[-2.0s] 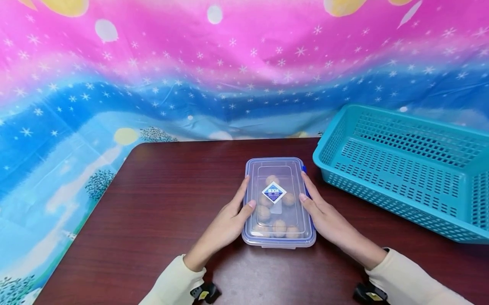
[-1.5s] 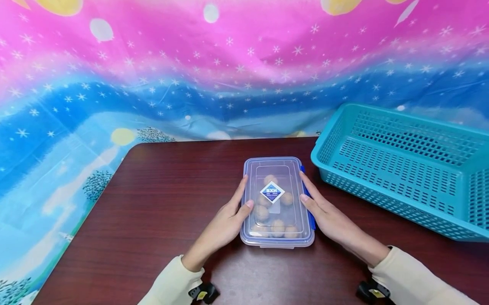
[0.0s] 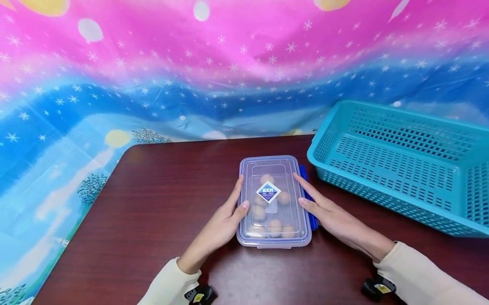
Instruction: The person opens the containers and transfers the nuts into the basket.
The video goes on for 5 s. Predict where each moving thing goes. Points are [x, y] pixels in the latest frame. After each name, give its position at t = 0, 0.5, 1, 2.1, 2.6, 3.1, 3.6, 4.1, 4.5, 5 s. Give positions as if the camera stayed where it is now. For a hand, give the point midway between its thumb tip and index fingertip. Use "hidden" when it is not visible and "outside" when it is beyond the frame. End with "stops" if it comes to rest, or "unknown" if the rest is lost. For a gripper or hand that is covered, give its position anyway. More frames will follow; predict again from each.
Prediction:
clear plastic lid with blue seal: [272, 198] [272, 198] [271, 198] [272, 198] [272, 198] [272, 197] [271, 193] [272, 190] [273, 189] [270, 174]
right hand: [299, 185] [300, 186] [301, 185] [301, 189] [299, 190] [299, 190] [300, 185] [302, 182] [304, 182] [308, 181]

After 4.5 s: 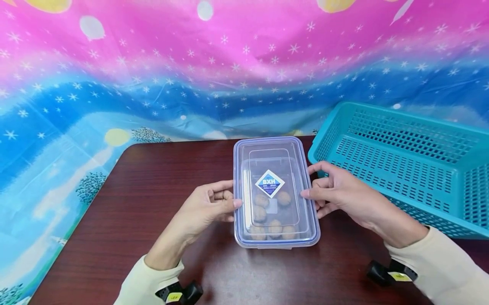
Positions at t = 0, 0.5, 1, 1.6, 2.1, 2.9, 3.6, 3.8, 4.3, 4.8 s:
clear plastic lid with blue seal: [274, 190] [271, 175] [273, 168] [280, 192] [275, 194] [268, 193] [253, 193] [243, 194] [214, 197] [192, 197]
left hand: [243, 193] [241, 183] [237, 183] [239, 187] [241, 188] [239, 186] [220, 181] [213, 184] [187, 185] [168, 187]
right hand: [305, 182] [309, 182] [311, 178] [311, 180] [311, 182] [307, 180] [289, 171] [278, 173] [249, 175] [226, 177]

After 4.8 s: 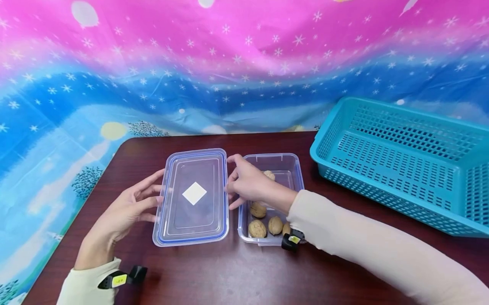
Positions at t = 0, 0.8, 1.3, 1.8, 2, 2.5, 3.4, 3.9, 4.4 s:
clear plastic lid with blue seal: [193, 196] [180, 201] [182, 203] stops
left hand: [167, 184] [156, 191] [158, 193] [158, 193] [157, 193] [157, 182] [223, 180] [246, 195] [257, 209]
right hand: [226, 174] [211, 183] [213, 187] [212, 191] [213, 187] [209, 179] [259, 175] [276, 185] [271, 199]

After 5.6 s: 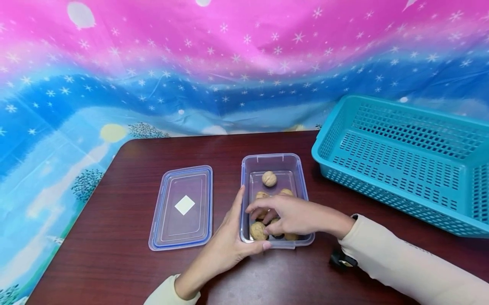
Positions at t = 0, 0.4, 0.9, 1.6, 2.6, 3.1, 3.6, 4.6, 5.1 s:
walnut: [259, 231] [259, 231] [258, 232] [260, 231] [260, 224] [266, 206] [289, 169] [336, 116] [351, 111]
right hand: [258, 225] [258, 229] [260, 233] [262, 236] [259, 227] [265, 209] [287, 170] [338, 115] [352, 108]

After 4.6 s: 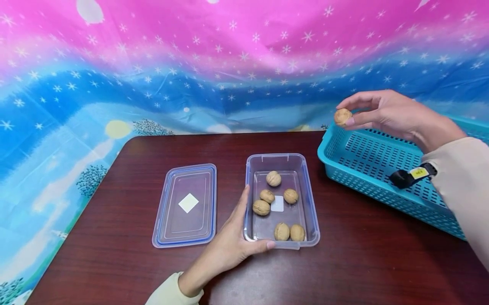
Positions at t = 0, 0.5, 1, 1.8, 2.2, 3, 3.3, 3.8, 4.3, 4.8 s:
walnut: [343, 117] [358, 112] [359, 122] [354, 136] [353, 140] stops
right hand: [345, 116] [360, 109] [358, 117] [355, 132] [351, 136] [357, 136] [358, 136] [361, 134] [361, 119] [360, 104]

